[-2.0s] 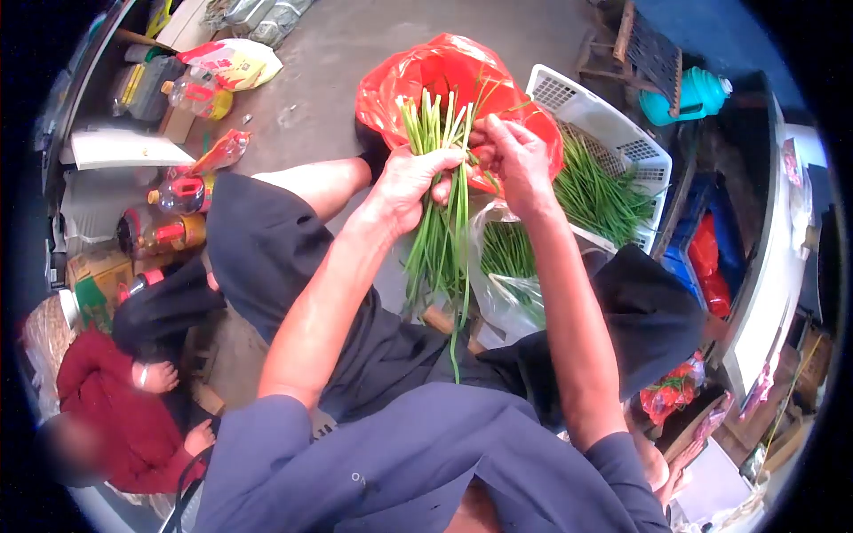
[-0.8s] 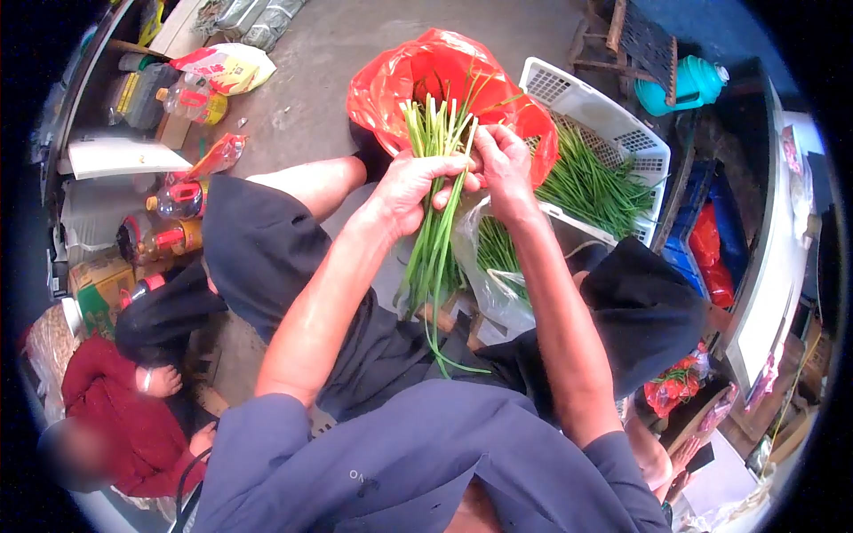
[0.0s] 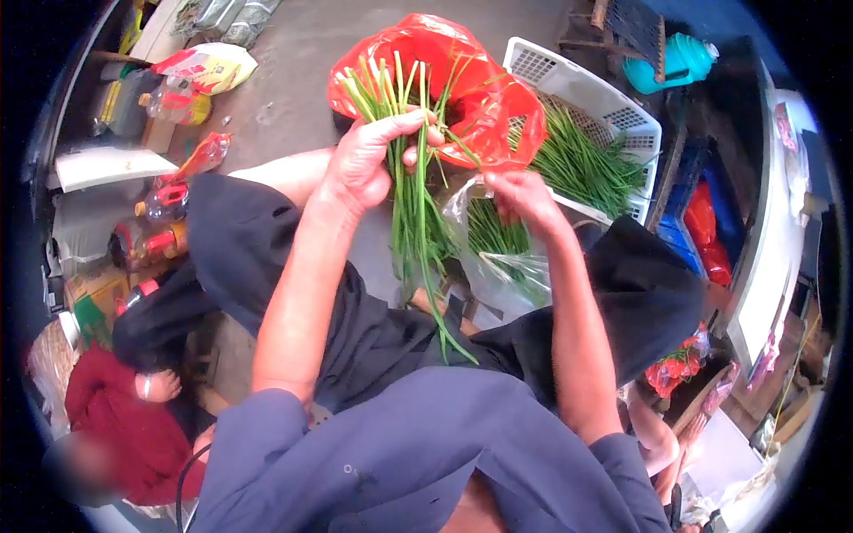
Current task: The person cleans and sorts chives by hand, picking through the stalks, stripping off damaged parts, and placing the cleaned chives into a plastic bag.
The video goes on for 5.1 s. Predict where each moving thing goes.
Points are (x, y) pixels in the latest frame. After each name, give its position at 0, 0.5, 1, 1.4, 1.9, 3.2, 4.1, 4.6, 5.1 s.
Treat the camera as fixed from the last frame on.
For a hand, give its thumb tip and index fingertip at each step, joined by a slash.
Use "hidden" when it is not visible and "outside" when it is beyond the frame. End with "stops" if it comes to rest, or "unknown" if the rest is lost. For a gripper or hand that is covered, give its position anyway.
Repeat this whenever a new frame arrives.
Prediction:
bunch of green chives: (408, 160) (412, 153) (411, 150) (425, 167) (457, 207) (424, 175) (397, 148) (406, 159) (437, 194)
single chive stalk: hidden hidden hidden (497, 241) (482, 252) hidden hidden hidden hidden
left hand: (417, 112)/(430, 116) (421, 113)/(434, 117) (427, 110)/(434, 114) (454, 131)/(453, 128) (508, 197)/(509, 182) (445, 135)/(452, 139) (395, 86)/(402, 100) (416, 95)/(416, 103) (483, 176)/(484, 170)
right hand: (487, 175)/(497, 200) (466, 214)/(468, 200) (466, 214)/(469, 211) (498, 216)/(498, 217) (517, 166)/(507, 172) (499, 174)/(498, 192) (495, 195)/(501, 189) (493, 211)/(498, 207) (522, 179)/(515, 179)

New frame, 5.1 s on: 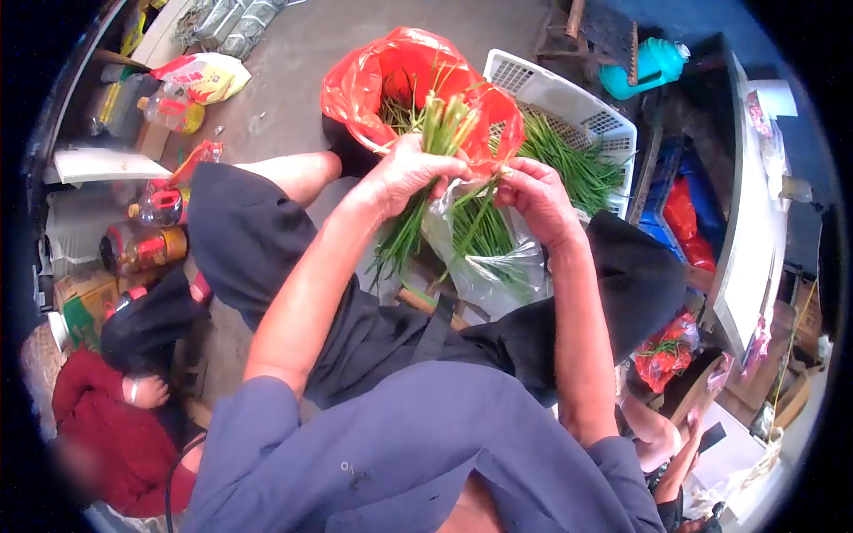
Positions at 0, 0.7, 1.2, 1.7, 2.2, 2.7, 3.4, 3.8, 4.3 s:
bunch of green chives: (424, 184) (432, 180) (428, 175) (411, 153) (351, 114) (379, 91) (378, 101) (406, 147) (448, 207)
single chive stalk: (472, 213) (470, 211) (459, 199) (450, 158) hidden hidden hidden hidden hidden
single chive stalk: hidden hidden hidden hidden hidden hidden hidden (488, 234) (460, 237)
left hand: (465, 166)/(466, 162) (474, 169)/(468, 164) (463, 160)/(458, 159) (438, 119)/(436, 125) (395, 66)/(393, 71) (406, 23)/(427, 35) (408, 32)/(429, 42) (459, 112)/(458, 115) (496, 197)/(497, 189)
right hand: (502, 169)/(495, 170) (489, 154)/(476, 158) (468, 170)/(465, 167) (461, 176)/(458, 177) (482, 204)/(481, 207) (488, 202)/(492, 196) (484, 210)/(488, 208) (495, 205)/(494, 208) (511, 165)/(502, 181)

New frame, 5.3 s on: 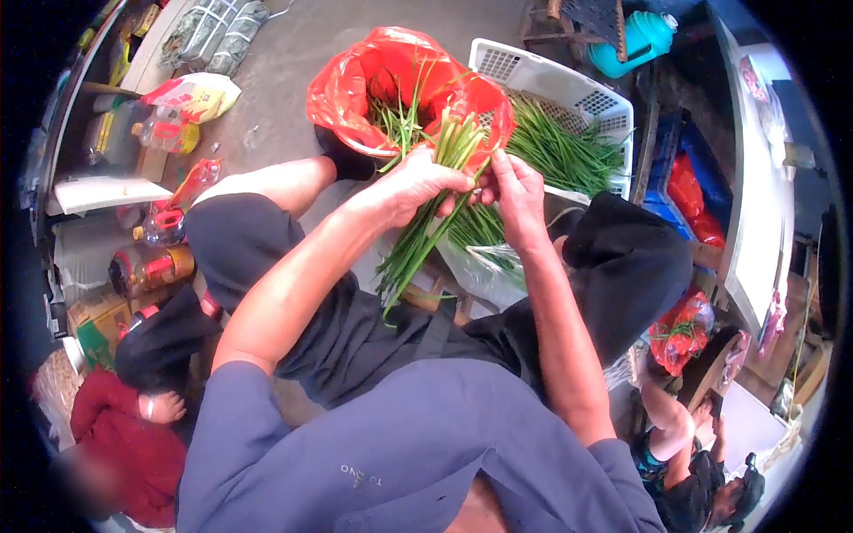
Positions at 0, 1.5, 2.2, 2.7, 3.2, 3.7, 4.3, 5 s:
bunch of green chives: (429, 203) (387, 190) (396, 172) (401, 140) (394, 143) (419, 195) (428, 198) (429, 203)
single chive stalk: hidden hidden hidden hidden hidden (473, 220) (468, 234) (439, 248)
left hand: (476, 181)/(476, 174) (425, 176)/(421, 171) (416, 133)/(432, 141) (414, 108)/(427, 118) (418, 105)/(418, 112) (463, 175)/(465, 168) (466, 181)/(471, 174) (471, 185)/(472, 178)
right hand: (494, 153)/(478, 169) (498, 101)/(493, 106) (496, 163)/(500, 181) (469, 211)/(471, 205) (474, 201)/(476, 193) (488, 166)/(480, 169) (499, 150)/(492, 155) (472, 156)/(470, 176)

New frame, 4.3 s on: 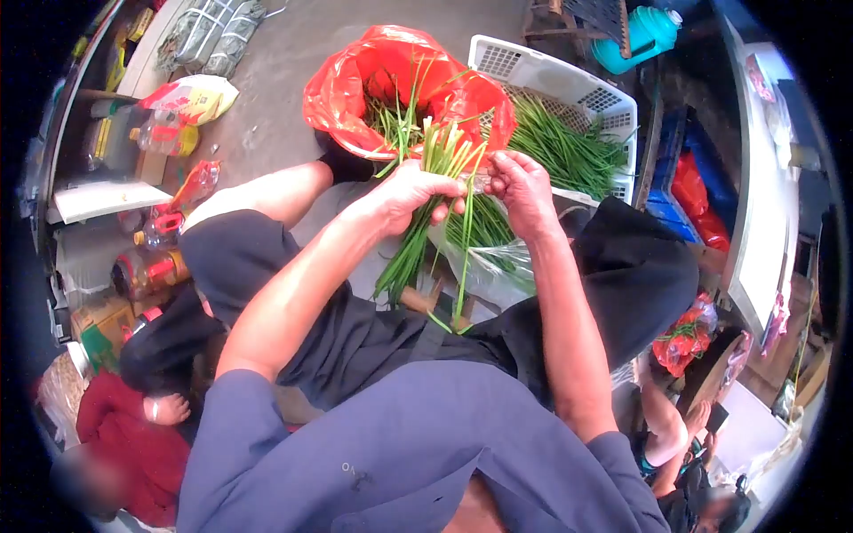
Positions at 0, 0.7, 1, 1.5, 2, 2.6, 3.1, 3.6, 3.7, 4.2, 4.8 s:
bunch of green chives: (425, 204) (426, 209) (423, 212) (415, 193) (404, 161) (399, 160) (402, 163) (419, 199) (432, 208) (428, 212) (424, 204)
single chive stalk: (467, 240) (437, 254) hidden hidden hidden hidden hidden hidden hidden hidden hidden
single chive stalk: hidden hidden hidden hidden hidden hidden hidden (465, 232) (467, 233) (442, 247) (432, 254)
left hand: (464, 187)/(469, 179) (469, 190)/(470, 183) (465, 195)/(466, 187) (445, 156)/(450, 162) (432, 130)/(425, 133) (427, 129)/(420, 132) (433, 119)/(425, 124) (462, 178)/(461, 174) (479, 194)/(479, 185) (474, 192)/(477, 184) (466, 189)/(465, 182)
right hand: (498, 153)/(491, 158) (471, 160)/(468, 179) (504, 151)/(496, 163) (489, 194)/(488, 198) (456, 206)/(461, 192) (449, 202)/(450, 183) (466, 207)/(466, 200) (485, 183)/(482, 187) (486, 173)/(481, 174) (504, 157)/(492, 162) (472, 172)/(470, 183)

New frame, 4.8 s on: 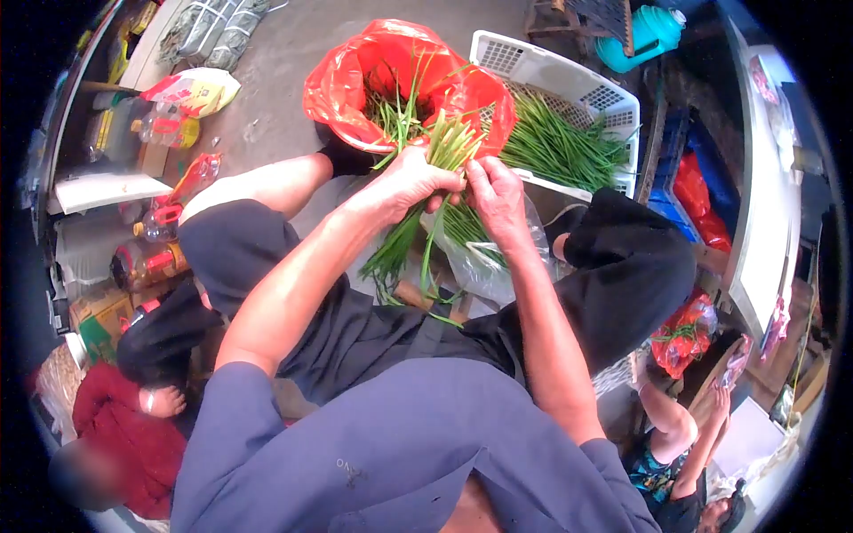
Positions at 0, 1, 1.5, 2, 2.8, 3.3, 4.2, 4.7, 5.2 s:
left hand: (464, 181)/(463, 174) (459, 184)/(456, 176) (462, 186)/(460, 177) (459, 178)/(462, 166) (462, 179)/(467, 174) (461, 173)/(462, 169) (457, 179)/(461, 170) (449, 146)/(463, 153) (448, 151)/(453, 155)
right hand: (470, 165)/(469, 177) (467, 162)/(463, 175) (478, 157)/(473, 168) (469, 151)/(461, 165) (489, 143)/(474, 159) (464, 159)/(466, 173) (500, 144)/(489, 156) (473, 117)/(464, 124) (452, 127)/(449, 149)

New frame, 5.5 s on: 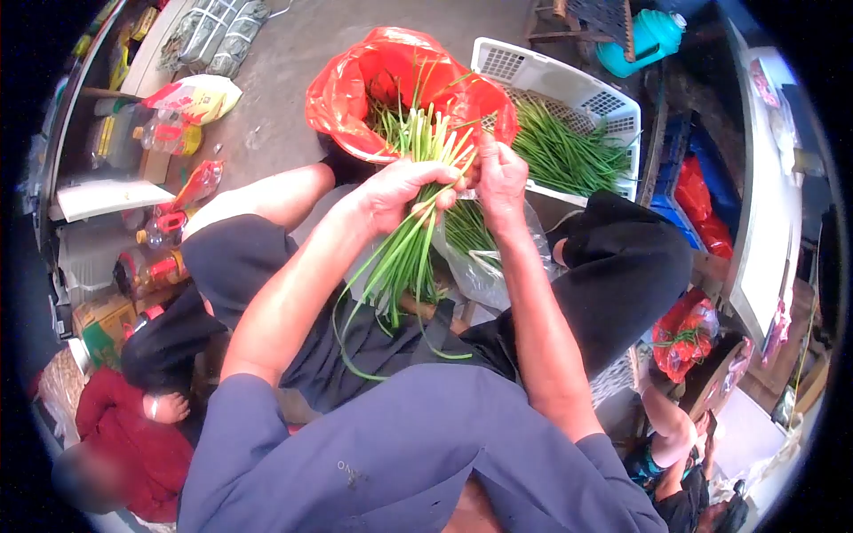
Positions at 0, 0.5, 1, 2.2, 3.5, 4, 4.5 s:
bunch of green chives: (418, 207) (416, 184) (393, 153) (410, 190) (423, 198) (422, 197) (427, 204)
single chive stalk: hidden hidden hidden (467, 235) (461, 240) (458, 237) (441, 242)
left hand: (458, 172)/(463, 182) (436, 138)/(449, 148) (411, 108)/(420, 122) (453, 174)/(449, 170) (459, 181)/(456, 172) stops
right hand: (485, 136)/(474, 162) (473, 215)/(483, 225) (469, 206)/(472, 203) (481, 181)/(477, 186) (471, 165)/(463, 176) (485, 159)/(476, 165) (477, 153)/(467, 170)

